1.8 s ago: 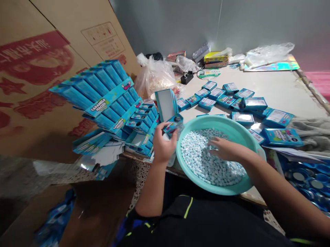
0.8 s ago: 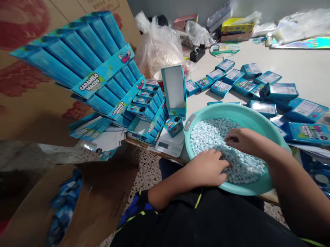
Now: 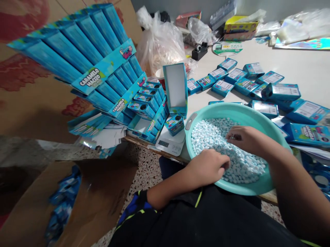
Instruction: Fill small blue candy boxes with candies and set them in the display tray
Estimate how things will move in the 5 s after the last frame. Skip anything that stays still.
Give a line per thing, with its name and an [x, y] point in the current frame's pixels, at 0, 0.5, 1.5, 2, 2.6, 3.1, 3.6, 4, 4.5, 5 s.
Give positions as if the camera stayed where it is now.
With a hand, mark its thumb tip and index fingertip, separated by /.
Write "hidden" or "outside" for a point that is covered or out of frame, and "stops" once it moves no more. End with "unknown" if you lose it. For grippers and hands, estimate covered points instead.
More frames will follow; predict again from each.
small blue candy box: [175, 123] [175, 123] [223, 130] [229, 134] [228, 131] [217, 122] [166, 117] [171, 122] stops
left hand: [222, 168]/[226, 169] [195, 133]/[195, 129] [225, 136]/[224, 121] [228, 141]/[231, 128] [229, 138]/[230, 125] [221, 128]/[216, 115] [170, 119]/[159, 112] [169, 128]/[155, 115] [99, 151]/[90, 148] [128, 134]/[124, 133]
right hand: [228, 140]/[227, 142] [221, 139]/[220, 134] [244, 118]/[249, 127] [251, 107]/[252, 112] [253, 113]/[255, 119] [235, 117]/[229, 124] [225, 129]/[221, 131] [222, 143]/[219, 139] [226, 152]/[222, 149] [227, 149]/[226, 151]

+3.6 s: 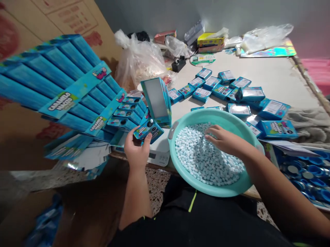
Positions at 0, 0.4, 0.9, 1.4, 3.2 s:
small blue candy box: [147, 131] [155, 135] stops
left hand: [151, 133]/[141, 127] [151, 141]/[136, 130] [79, 175]/[69, 173] [115, 152]/[111, 151] [120, 154]/[112, 154]
right hand: [205, 135]/[203, 137] [206, 148]/[204, 144] [211, 156]/[207, 154] [211, 154]/[211, 156] [176, 132]/[167, 129]

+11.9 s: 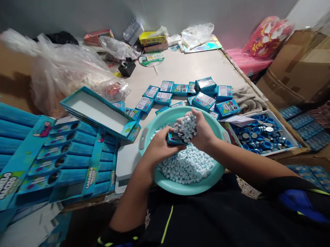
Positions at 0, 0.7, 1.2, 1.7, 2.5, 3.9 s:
left hand: [185, 148]/[177, 135] [186, 146]/[177, 133] [186, 145]/[178, 131] [186, 145]/[178, 136] [184, 144]/[169, 134] [180, 139]/[177, 132]
right hand: [189, 110]/[186, 117] [191, 113]/[192, 119] [188, 113]/[189, 121] [190, 114]/[191, 122] [187, 108]/[183, 126] [177, 129]/[178, 131]

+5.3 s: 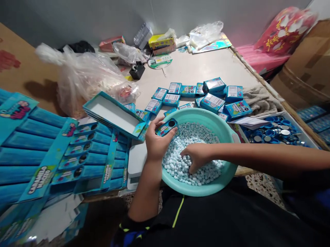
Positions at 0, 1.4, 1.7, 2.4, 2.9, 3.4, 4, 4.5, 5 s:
small blue candy box: [167, 128] [179, 139] [178, 140] [177, 138] [178, 139] [179, 138] [129, 149] [137, 158] [137, 158]
left hand: [176, 128]/[164, 118] [190, 142]/[178, 129] [188, 143]/[174, 120] [189, 142]/[175, 118] [190, 144]/[177, 120] [190, 144]/[177, 120] [137, 147]/[129, 159] [110, 200]/[100, 211] [92, 213]/[93, 221]
right hand: [190, 175]/[178, 159] [195, 120]/[177, 123] [183, 138]/[175, 140] [182, 134]/[180, 138] [184, 136]/[180, 140] [185, 134]/[178, 120] [189, 144]/[187, 142] [197, 150]/[194, 151] [194, 143]/[192, 144]

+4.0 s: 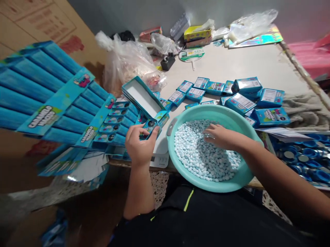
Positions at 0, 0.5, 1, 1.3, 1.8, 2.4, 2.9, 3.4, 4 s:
small blue candy box: [150, 128] [154, 139] stops
left hand: [157, 128]/[149, 135] [130, 163]/[123, 168] [114, 170]/[113, 177] [118, 166]/[118, 173] [123, 161]/[121, 166] [123, 165]/[124, 167] stops
right hand: [204, 139]/[202, 136] [211, 146]/[207, 147] [210, 138]/[207, 139] [209, 137]/[207, 138] [184, 128]/[185, 131] [150, 133]/[146, 134] [150, 133]/[145, 136] [150, 128]/[145, 131] [158, 129]/[154, 131]

